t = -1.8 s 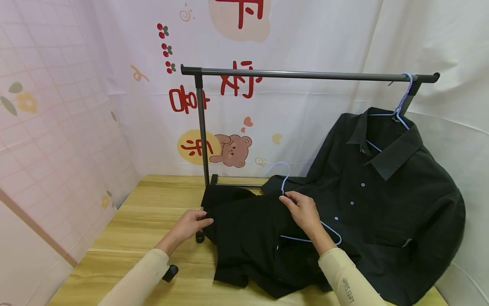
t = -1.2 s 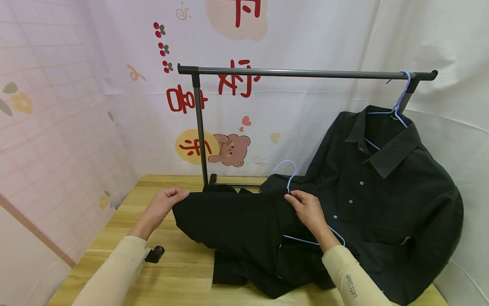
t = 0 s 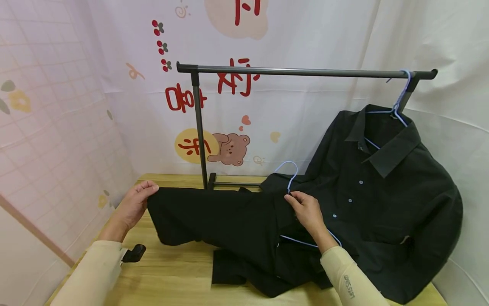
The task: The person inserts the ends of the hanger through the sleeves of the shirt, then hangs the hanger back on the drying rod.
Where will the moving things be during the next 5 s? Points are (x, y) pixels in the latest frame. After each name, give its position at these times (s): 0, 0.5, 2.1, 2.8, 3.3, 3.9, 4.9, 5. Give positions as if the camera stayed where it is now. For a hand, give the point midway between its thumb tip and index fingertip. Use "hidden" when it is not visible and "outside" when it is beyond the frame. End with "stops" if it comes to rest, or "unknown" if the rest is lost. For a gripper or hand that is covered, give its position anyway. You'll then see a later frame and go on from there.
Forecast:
light blue wire hanger: (290, 194) (291, 195) (299, 193) (289, 193) (276, 194) (265, 198) (245, 183) (245, 183)
left hand: (159, 192) (152, 238) (96, 226) (190, 191) (261, 191) (256, 201) (235, 191) (234, 190)
right hand: (287, 198) (290, 198) (297, 195) (287, 196) (275, 196) (267, 200) (307, 203) (302, 205)

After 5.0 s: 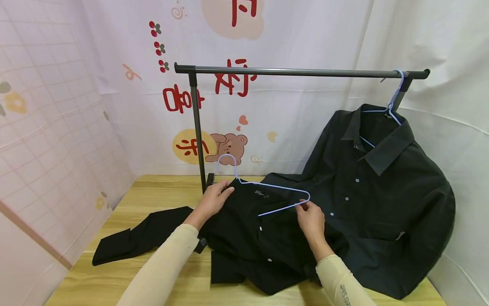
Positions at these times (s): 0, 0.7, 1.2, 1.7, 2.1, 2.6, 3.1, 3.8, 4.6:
light blue wire hanger: (243, 183) (244, 180) (239, 179) (235, 183) (233, 185) (238, 182) (240, 180) (246, 182) (260, 176)
left hand: (233, 190) (235, 188) (231, 186) (228, 192) (226, 193) (231, 191) (234, 187) (237, 187) (203, 196)
right hand: (299, 204) (279, 204) (294, 202) (303, 192) (302, 192) (291, 189) (286, 185) (278, 192) (292, 186)

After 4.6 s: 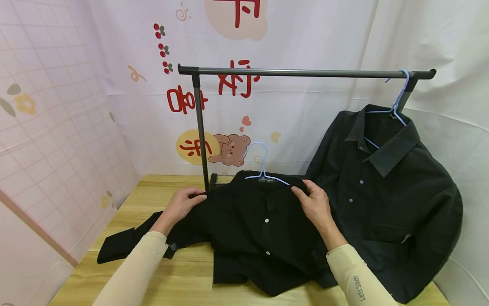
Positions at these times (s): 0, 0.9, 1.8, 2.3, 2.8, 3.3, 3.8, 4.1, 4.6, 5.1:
black button-up shirt: (258, 231) (256, 232) (256, 233) (252, 225) (245, 209) (240, 199) (240, 197) (238, 204) (240, 211) (244, 219)
light blue wire hanger: (263, 177) (251, 182) (255, 182) (240, 169) (221, 143) (207, 134) (207, 136) (218, 143) (235, 165) (244, 177)
left hand: (206, 196) (226, 186) (227, 189) (213, 180) (195, 159) (183, 154) (185, 155) (192, 159) (209, 173) (214, 183)
right hand: (295, 187) (283, 190) (279, 193) (295, 196) (304, 204) (312, 213) (322, 183) (310, 188) (293, 176) (280, 200)

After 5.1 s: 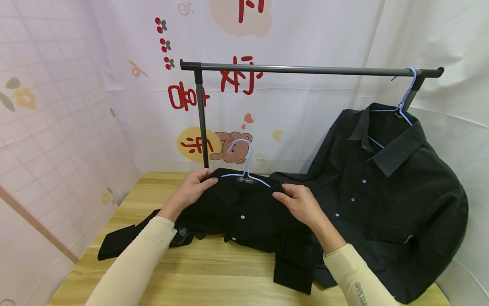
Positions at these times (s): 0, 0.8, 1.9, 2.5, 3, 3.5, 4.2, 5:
black button-up shirt: (246, 218) (251, 214) (270, 203) (278, 201) stops
light blue wire hanger: (246, 175) (277, 174) (319, 157) (328, 156) (331, 155) (327, 158) (326, 162) (339, 169)
left hand: (216, 182) (199, 191) (163, 219) (162, 234) (157, 196) (225, 215) (238, 216) (179, 177)
right hand: (282, 199) (307, 207) (337, 196) (343, 194) (345, 193) (342, 195) (339, 199) (345, 203)

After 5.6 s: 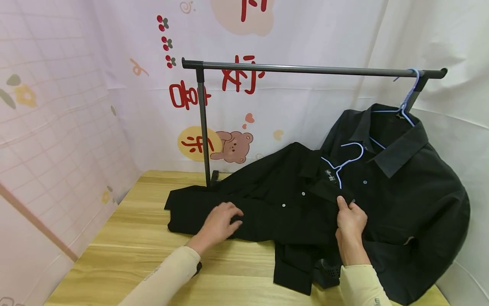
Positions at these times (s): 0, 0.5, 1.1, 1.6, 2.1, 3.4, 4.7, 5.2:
black button-up shirt: (275, 210) (275, 210) (274, 211) (270, 214) (269, 217) (265, 222) stops
light blue wire hanger: (337, 169) (336, 170) (337, 172) (339, 174) (342, 176) (343, 176) (347, 178) (348, 178)
left hand: (242, 221) (288, 286) (255, 256) (176, 224) (144, 229) (179, 226) (200, 208) unknown
right hand: (341, 204) (342, 205) (341, 207) (344, 208) (347, 212) (347, 212) (352, 215) (353, 214)

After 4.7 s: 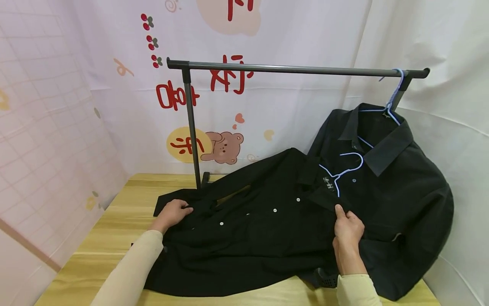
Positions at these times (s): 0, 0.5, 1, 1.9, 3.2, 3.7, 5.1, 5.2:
black button-up shirt: (258, 225) (255, 224) (255, 225) (253, 224) (252, 223) (253, 223) (262, 213) (265, 208)
light blue wire hanger: (335, 178) (337, 177) (335, 177) (333, 176) (331, 173) (331, 174) (340, 134) (341, 125)
right hand: (341, 214) (342, 213) (340, 213) (339, 212) (338, 211) (338, 210) (354, 172) (355, 163)

